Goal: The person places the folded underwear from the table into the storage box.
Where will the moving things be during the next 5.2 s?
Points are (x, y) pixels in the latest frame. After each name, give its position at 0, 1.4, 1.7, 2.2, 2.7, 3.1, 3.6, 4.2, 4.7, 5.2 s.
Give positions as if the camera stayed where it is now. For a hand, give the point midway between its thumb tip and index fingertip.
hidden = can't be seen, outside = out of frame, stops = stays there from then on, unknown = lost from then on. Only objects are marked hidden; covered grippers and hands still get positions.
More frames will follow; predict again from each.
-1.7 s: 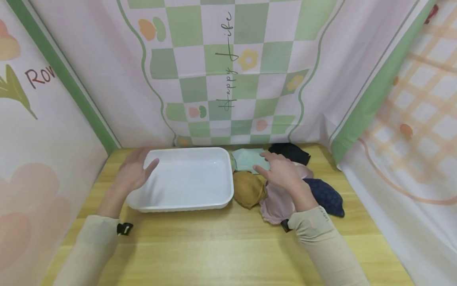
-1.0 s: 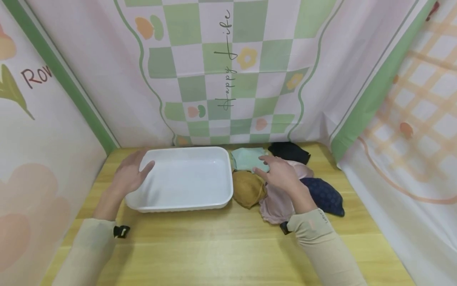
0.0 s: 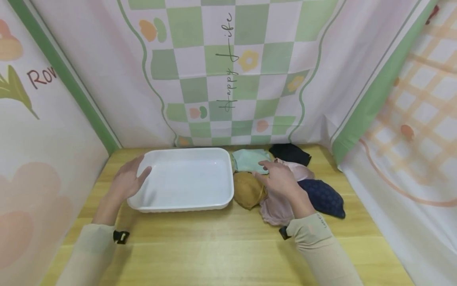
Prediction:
right hand: (265, 168) (262, 173) (261, 174) (261, 175) (260, 176) (260, 176) (260, 177) stops

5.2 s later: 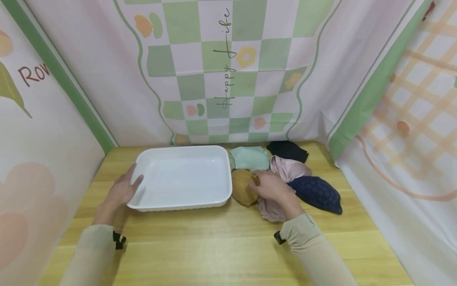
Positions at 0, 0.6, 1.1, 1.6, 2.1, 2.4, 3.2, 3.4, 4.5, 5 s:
mustard yellow folded bra: (244, 188) (244, 186) (243, 186) (243, 182) (245, 175) (246, 171) (246, 163) (244, 162) (221, 167) (211, 171)
right hand: (259, 178) (257, 186) (256, 189) (260, 188) (264, 182) (265, 178) (264, 172) (262, 172) (242, 176) (232, 179)

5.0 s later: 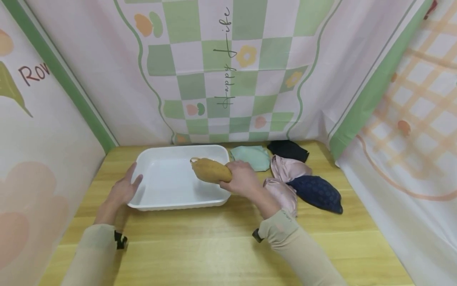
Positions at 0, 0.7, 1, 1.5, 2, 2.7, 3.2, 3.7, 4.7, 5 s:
mustard yellow folded bra: (211, 171) (200, 179) (197, 182) (196, 188) (199, 187) (201, 187) stops
right hand: (232, 179) (222, 185) (220, 187) (217, 189) (218, 188) (221, 182) (226, 180) (234, 177) (249, 176) (256, 176)

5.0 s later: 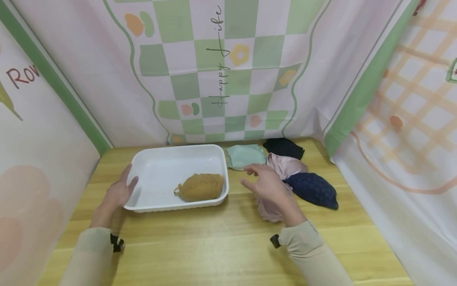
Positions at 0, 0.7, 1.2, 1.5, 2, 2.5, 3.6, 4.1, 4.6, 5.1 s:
pink ruffled folded bra: (270, 207) (270, 207) (270, 207) (270, 207) (270, 207) (271, 198) (263, 196) (264, 193) (266, 186) (262, 177)
right hand: (251, 175) (267, 176) (275, 179) (278, 181) (286, 185) (288, 192) (283, 197) (283, 195) (283, 190) (278, 182)

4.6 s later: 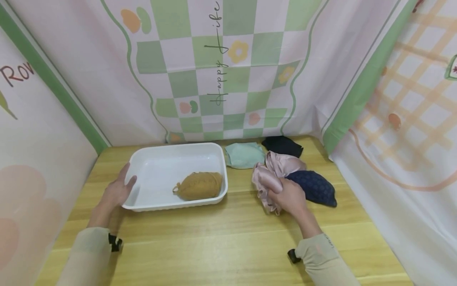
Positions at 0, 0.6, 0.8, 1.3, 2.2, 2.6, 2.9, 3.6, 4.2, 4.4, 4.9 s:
pink ruffled folded bra: (267, 186) (263, 177) (260, 173) (250, 165) (232, 158) (225, 154) (220, 154) (204, 152) (198, 152) (197, 153) (194, 154)
right hand: (282, 189) (278, 180) (274, 176) (265, 169) (247, 162) (241, 159) (236, 157) (223, 155) (217, 154) (214, 155) (212, 154)

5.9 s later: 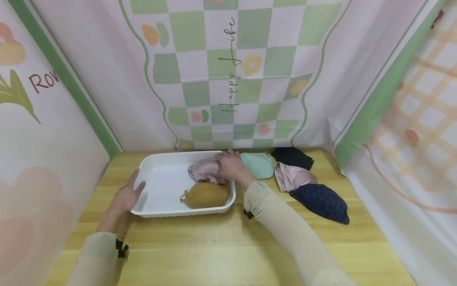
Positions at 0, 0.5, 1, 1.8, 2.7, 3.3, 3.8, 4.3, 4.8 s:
right hand: (222, 165) (226, 165) (232, 164) (237, 164) (245, 167) (252, 169) (258, 171) (263, 172) (269, 173)

